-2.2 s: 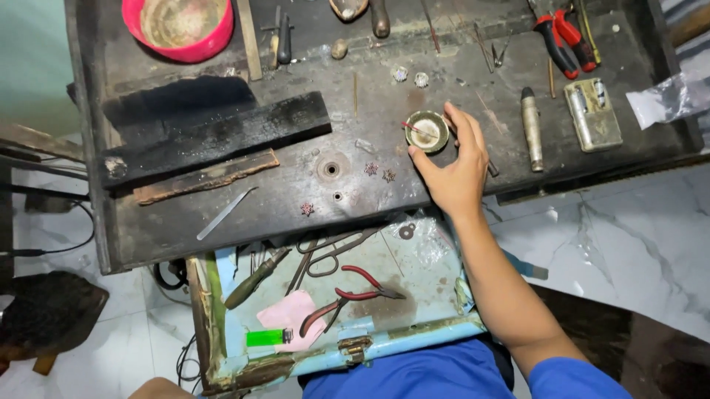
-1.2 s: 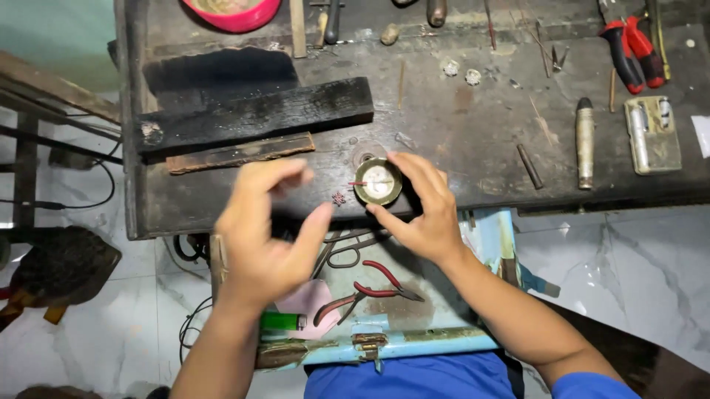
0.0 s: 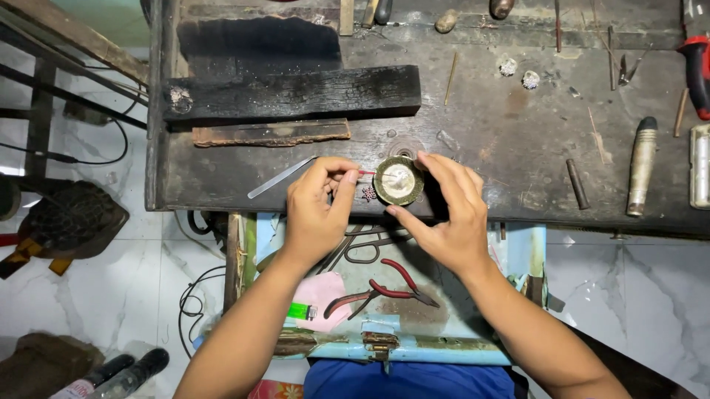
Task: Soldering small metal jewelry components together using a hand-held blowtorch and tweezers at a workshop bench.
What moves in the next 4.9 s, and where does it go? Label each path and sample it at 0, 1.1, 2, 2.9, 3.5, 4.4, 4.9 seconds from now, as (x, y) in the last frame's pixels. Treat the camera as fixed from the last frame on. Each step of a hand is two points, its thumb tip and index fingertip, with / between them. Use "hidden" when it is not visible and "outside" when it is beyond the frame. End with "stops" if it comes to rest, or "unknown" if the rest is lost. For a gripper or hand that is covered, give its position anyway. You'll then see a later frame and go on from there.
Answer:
thin red-handled flux brush: (372, 173) (374, 181) (376, 184) (378, 185) (377, 191) (394, 226) (393, 220)
small copper ring: hidden hidden (428, 193) (426, 204) (424, 217) (429, 225) (430, 221)
left hand: (351, 172)/(356, 167) (360, 182)/(361, 181) (361, 188)/(365, 184) (365, 187)/(367, 184) (363, 191)/(365, 191) (377, 226)/(379, 224) (377, 222)/(379, 220)
right hand: (390, 205)/(422, 156) (435, 197)/(431, 191) (428, 198)/(430, 182) (425, 210)/(429, 188) (428, 222)/(435, 197) (429, 229)/(439, 224) (431, 231)/(439, 222)

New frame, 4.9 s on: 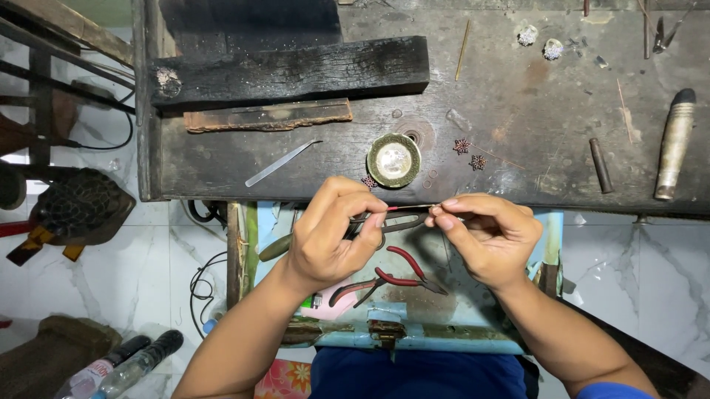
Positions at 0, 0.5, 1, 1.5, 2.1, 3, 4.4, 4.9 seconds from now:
thin red-handled flux brush: (397, 208) (398, 209) (399, 208) (399, 207) (398, 207) (398, 205) (370, 164) (364, 164)
small copper ring: (437, 207) (436, 207) (436, 206) (435, 206) (436, 204) (440, 198) (377, 83) (360, 63)
left hand: (379, 210)/(382, 208) (379, 211)/(384, 209) (379, 211)/(384, 209) (380, 210)/(384, 208) (378, 210)/(383, 207) (379, 207)/(383, 204) (359, 169)/(361, 167) (352, 169)/(353, 166)
right hand: (439, 217)/(447, 208) (438, 217)/(446, 210) (438, 216)/(446, 209) (437, 215)/(445, 208) (437, 214)/(445, 207) (441, 205)/(450, 196) (383, 76)/(380, 69) (366, 54)/(355, 59)

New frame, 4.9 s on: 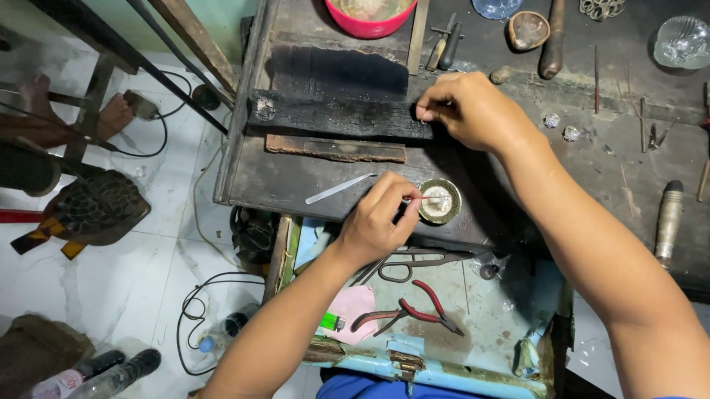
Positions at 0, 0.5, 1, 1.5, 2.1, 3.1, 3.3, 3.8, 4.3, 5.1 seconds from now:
thin red-handled flux brush: (426, 197) (429, 198) (431, 202) (432, 203) (437, 214) (457, 235) stops
small copper ring: hidden hidden (468, 219) (476, 222) (477, 240) stops
left hand: (416, 200)/(415, 198) (419, 200)/(419, 199) (421, 201)/(422, 200) (422, 203)/(424, 202) (427, 213)/(429, 212) (439, 232)/(443, 231) stops
right hand: (429, 114)/(419, 116) (462, 111)/(456, 109) (476, 223)/(471, 214) (476, 224)/(481, 220) (475, 245)/(480, 236) (471, 255)/(484, 249) stops

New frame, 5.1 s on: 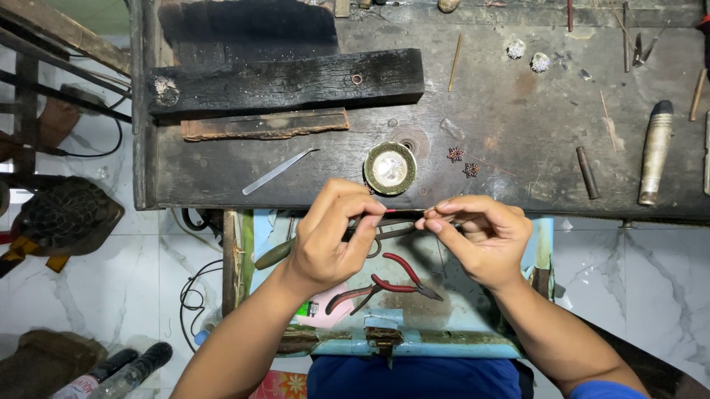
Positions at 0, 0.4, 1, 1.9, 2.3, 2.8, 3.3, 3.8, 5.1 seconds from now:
thin red-handled flux brush: (395, 211) (403, 219) (405, 218) (370, 173) (364, 162) (365, 166) (363, 165) (367, 167) (378, 176)
small copper ring: (430, 213) (431, 209) (431, 207) (430, 205) (437, 166) (344, 68) (335, 73) (357, 78) (357, 78)
left hand: (373, 211)/(381, 209) (378, 224)/(390, 223) (378, 217)/(393, 222) (351, 176)/(358, 175) (352, 164)/(353, 156) (353, 166)/(358, 162) (351, 165)/(355, 164) (356, 168)/(359, 165) (364, 179)/(366, 181)
right hand: (430, 222)/(442, 213) (430, 218)/(442, 205) (431, 214)/(441, 204) (429, 209)/(438, 205) (440, 171)/(441, 163) (347, 63)/(344, 62) (334, 72)/(332, 68) (450, 161)/(445, 155) (435, 184)/(433, 175)

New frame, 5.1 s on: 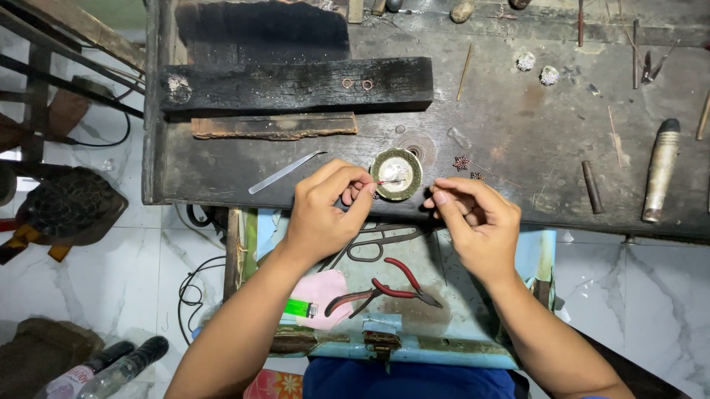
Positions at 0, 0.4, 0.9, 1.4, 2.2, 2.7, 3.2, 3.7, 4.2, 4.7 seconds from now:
thin red-handled flux brush: (383, 182) (383, 183) (392, 204) (398, 213) (402, 212) (402, 213) (393, 203) stops
small copper ring: (434, 187) (434, 193) (432, 201) stops
left hand: (369, 184)/(371, 187) (371, 185)/(372, 188) (379, 206)/(381, 207) (383, 216)/(387, 219) (386, 218)/(390, 220) (385, 217)/(391, 220) (379, 206)/(381, 206) (387, 204)/(385, 201) stops
right hand: (439, 192)/(437, 183) (439, 196)/(443, 185) (433, 209)/(438, 201) (431, 207)/(434, 202) (430, 207)/(434, 202) (430, 207)/(434, 202) (432, 206)/(437, 203) (433, 211)/(442, 206) stops

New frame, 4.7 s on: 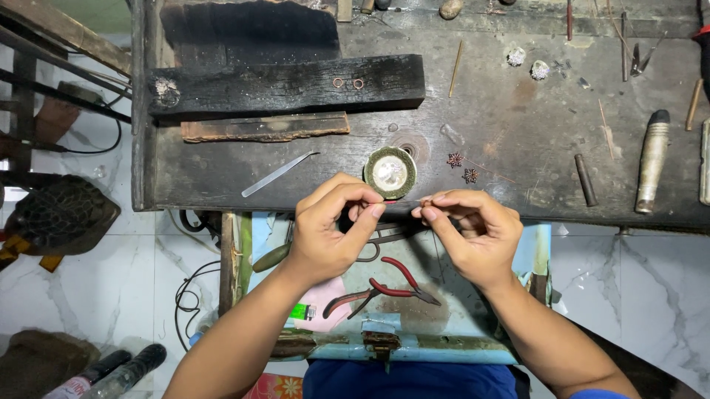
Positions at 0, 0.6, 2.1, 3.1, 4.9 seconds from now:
thin red-handled flux brush: (393, 201) (394, 201) (377, 181) (378, 171) (613, 71)
small copper ring: (427, 203) (427, 203) (448, 173) (375, 78) (377, 78)
left hand: (381, 203)/(379, 201) (381, 203)/(380, 201) (362, 187)/(360, 182) (356, 178)/(349, 172) (361, 347)/(358, 342)
right hand: (428, 209)/(437, 204) (427, 208)/(438, 205) (453, 177)/(456, 168) (381, 76)/(373, 72) (555, 246)/(541, 251)

